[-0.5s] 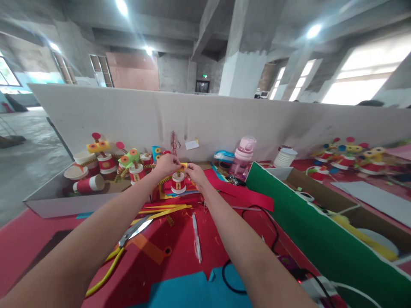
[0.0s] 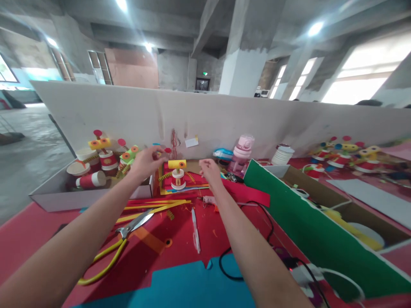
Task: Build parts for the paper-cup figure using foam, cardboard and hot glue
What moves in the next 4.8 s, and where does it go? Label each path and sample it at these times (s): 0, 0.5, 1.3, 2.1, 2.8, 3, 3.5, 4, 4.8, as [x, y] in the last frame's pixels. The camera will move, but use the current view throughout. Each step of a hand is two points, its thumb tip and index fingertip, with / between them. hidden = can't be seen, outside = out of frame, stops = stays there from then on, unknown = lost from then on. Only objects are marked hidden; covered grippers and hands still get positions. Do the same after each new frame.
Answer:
orange foam eye: [168, 243] [168, 243] [170, 219] [174, 227] [171, 222] [172, 220] [173, 219] [172, 221] [172, 223]
left hand: [165, 159]/[164, 154] [159, 215]/[161, 217] [167, 226]/[168, 228] [171, 227]/[175, 218] [168, 221]/[170, 223] [168, 220]/[170, 219] [168, 221]/[170, 220] [168, 221]/[169, 220] [168, 225]/[170, 227]
right hand: [200, 161]/[201, 163] [193, 199]/[196, 213] [182, 210]/[180, 215] [176, 226]/[176, 224] [176, 225]/[174, 221] [175, 221]/[175, 221] [176, 219]/[176, 219] [174, 220]/[175, 220] [175, 222]/[173, 226]

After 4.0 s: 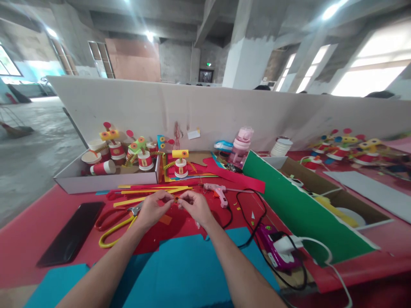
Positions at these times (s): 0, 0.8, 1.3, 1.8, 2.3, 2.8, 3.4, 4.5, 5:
pink hot glue gun: [217, 189] [217, 189] [217, 189] [214, 180] [204, 184] [199, 187] [198, 187] [199, 186] [216, 184]
orange foam eye: [177, 201] [176, 203] [175, 200] [173, 198] [172, 195] [171, 194] [172, 195] [171, 193] [158, 187]
left hand: [173, 200]/[174, 201] [173, 204]/[175, 206] [166, 201]/[174, 199] [165, 200]/[173, 197] [166, 200]/[171, 197] [165, 199]/[170, 196] [166, 200]/[171, 198] [166, 198]/[171, 195] [156, 190]/[160, 187]
right hand: [178, 200]/[179, 200] [179, 202]/[177, 205] [219, 195]/[222, 192] [215, 189]/[218, 186] [206, 193]/[204, 191] [203, 195]/[201, 191] [202, 195]/[200, 194] [201, 194]/[203, 195] [215, 187]/[217, 197]

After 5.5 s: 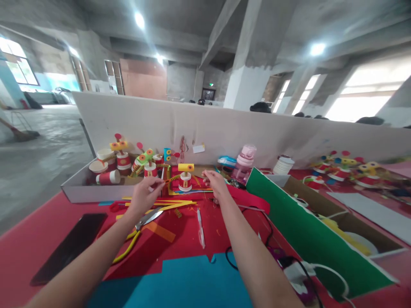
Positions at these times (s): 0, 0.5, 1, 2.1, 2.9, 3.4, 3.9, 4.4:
orange foam eye: [165, 181] [181, 167] stops
left hand: [164, 184]/[164, 184] [179, 166]/[176, 168] [180, 167]/[179, 168] [177, 166]/[176, 164] [183, 170]/[179, 169] [188, 167]/[182, 169] [179, 166]/[173, 169] [169, 204]/[169, 212]
right hand: [205, 170]/[204, 175] [192, 160]/[193, 168] [191, 162]/[192, 168] [195, 162]/[194, 167] [196, 205]/[191, 210] [193, 208]/[188, 211] [192, 208]/[187, 210] [206, 200]/[201, 203]

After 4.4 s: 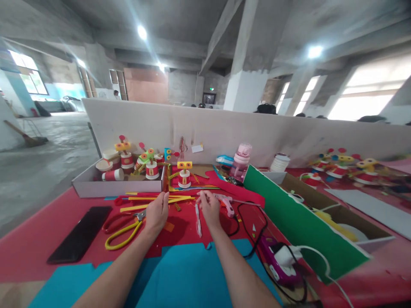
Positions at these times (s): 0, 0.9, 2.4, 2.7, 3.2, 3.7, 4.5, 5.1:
paper-cup figure with yellow head: [184, 175] [184, 175] [185, 175] [185, 174] [185, 175] [182, 195] [182, 199] [182, 199]
orange foam eye: [188, 165] [188, 165] [189, 165] [188, 164] [188, 164] [187, 181] [188, 188] [188, 188]
orange foam eye: [181, 165] [181, 165] [182, 165] [181, 164] [181, 164] [177, 180] [178, 188] [178, 188]
small yellow-green coil: [177, 206] [177, 206] hidden hidden hidden hidden hidden [196, 204]
left hand: [168, 195]/[168, 203] [173, 201]/[180, 201] [187, 178]/[181, 173] [188, 176]/[180, 172] [190, 176]/[183, 172] [186, 198]/[179, 189] [163, 188]/[162, 185] [172, 200]/[174, 197]
right hand: [202, 191]/[198, 196] [207, 189]/[203, 198] [195, 195]/[194, 197] [197, 195]/[195, 196] [198, 194]/[197, 196] [214, 190]/[213, 191] [209, 187]/[209, 193] [203, 189]/[189, 198]

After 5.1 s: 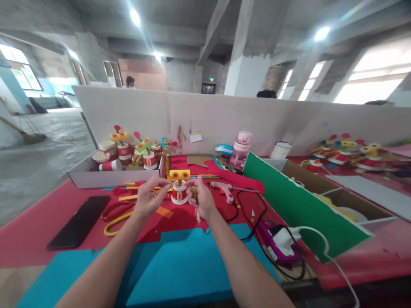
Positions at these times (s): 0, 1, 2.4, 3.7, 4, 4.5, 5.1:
pink hot glue gun: [223, 187] [223, 187] [223, 187] [228, 175] [228, 170] [210, 170] [199, 173]
small yellow-green coil: [194, 192] [178, 186] [177, 188] [160, 178] [160, 178] [159, 176] [165, 180]
left hand: [168, 186]/[171, 184] [174, 187]/[173, 189] [177, 192]/[176, 185] [160, 181]/[159, 177] [160, 180]/[159, 176] [160, 179]/[158, 175] [165, 181]/[164, 177]
right hand: [201, 175]/[187, 184] [182, 188]/[176, 184] [180, 190]/[181, 187] [228, 185]/[230, 180] [228, 172]/[225, 174] [211, 175]/[206, 176] [201, 179]/[200, 192]

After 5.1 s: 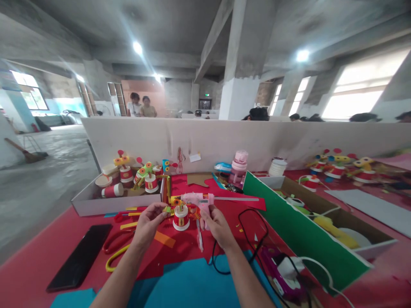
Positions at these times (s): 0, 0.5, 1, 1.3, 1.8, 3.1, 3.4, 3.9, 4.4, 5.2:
pink hot glue gun: [200, 201] [202, 204] [198, 207] [196, 209] [196, 209] [195, 209] [198, 207] [207, 203] [217, 209] [219, 213]
small yellow-green coil: [168, 210] [170, 209] [169, 209] [170, 209] [170, 210] [170, 210] [169, 210] [163, 208] [161, 207] [174, 186]
left hand: [167, 211]/[166, 206] [169, 211]/[169, 206] [168, 212]/[168, 206] [169, 212]/[169, 207] [169, 213]/[168, 208] [169, 213]/[169, 208] [167, 213]/[168, 207] [163, 212]/[163, 206] [161, 210]/[161, 205] [174, 188]/[175, 182]
right hand: [202, 210]/[201, 222] [203, 212]/[201, 218] [199, 217]/[196, 209] [197, 219]/[194, 211] [198, 219]/[195, 213] [197, 218]/[194, 212] [200, 217]/[198, 219] [206, 208]/[205, 211] [217, 210]/[219, 217] [184, 206]/[190, 193]

